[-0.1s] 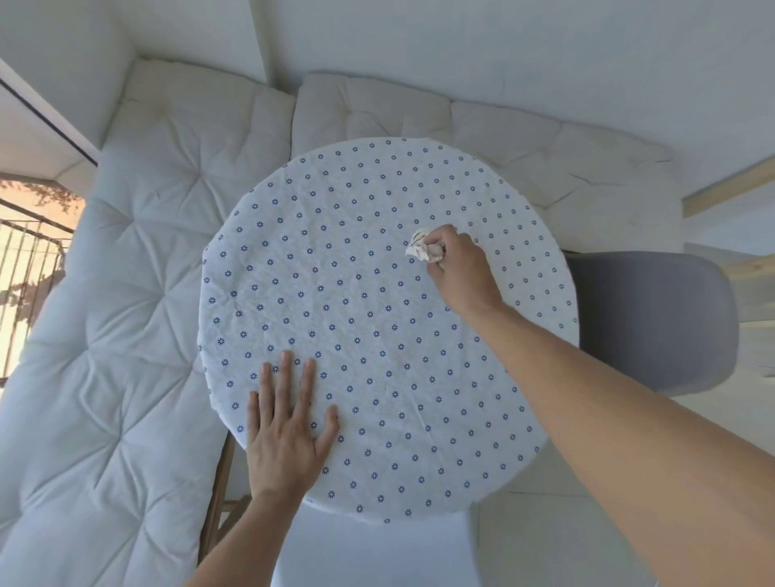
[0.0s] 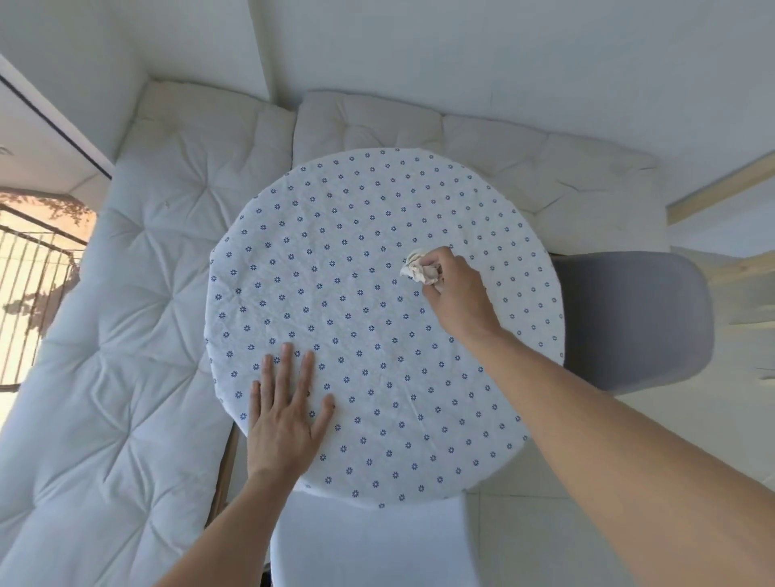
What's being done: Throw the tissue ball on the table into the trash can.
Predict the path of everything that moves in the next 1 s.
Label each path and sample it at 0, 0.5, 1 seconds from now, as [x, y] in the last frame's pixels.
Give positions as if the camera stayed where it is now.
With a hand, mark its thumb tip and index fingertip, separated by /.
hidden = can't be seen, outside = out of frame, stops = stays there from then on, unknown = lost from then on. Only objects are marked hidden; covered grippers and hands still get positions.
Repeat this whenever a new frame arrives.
crumpled white tissue ball: [420, 269] [455, 523] outside
left hand: [328, 397]/[303, 355] [271, 586]/[258, 538] outside
right hand: [429, 287]/[427, 268] [455, 545]/[465, 509] outside

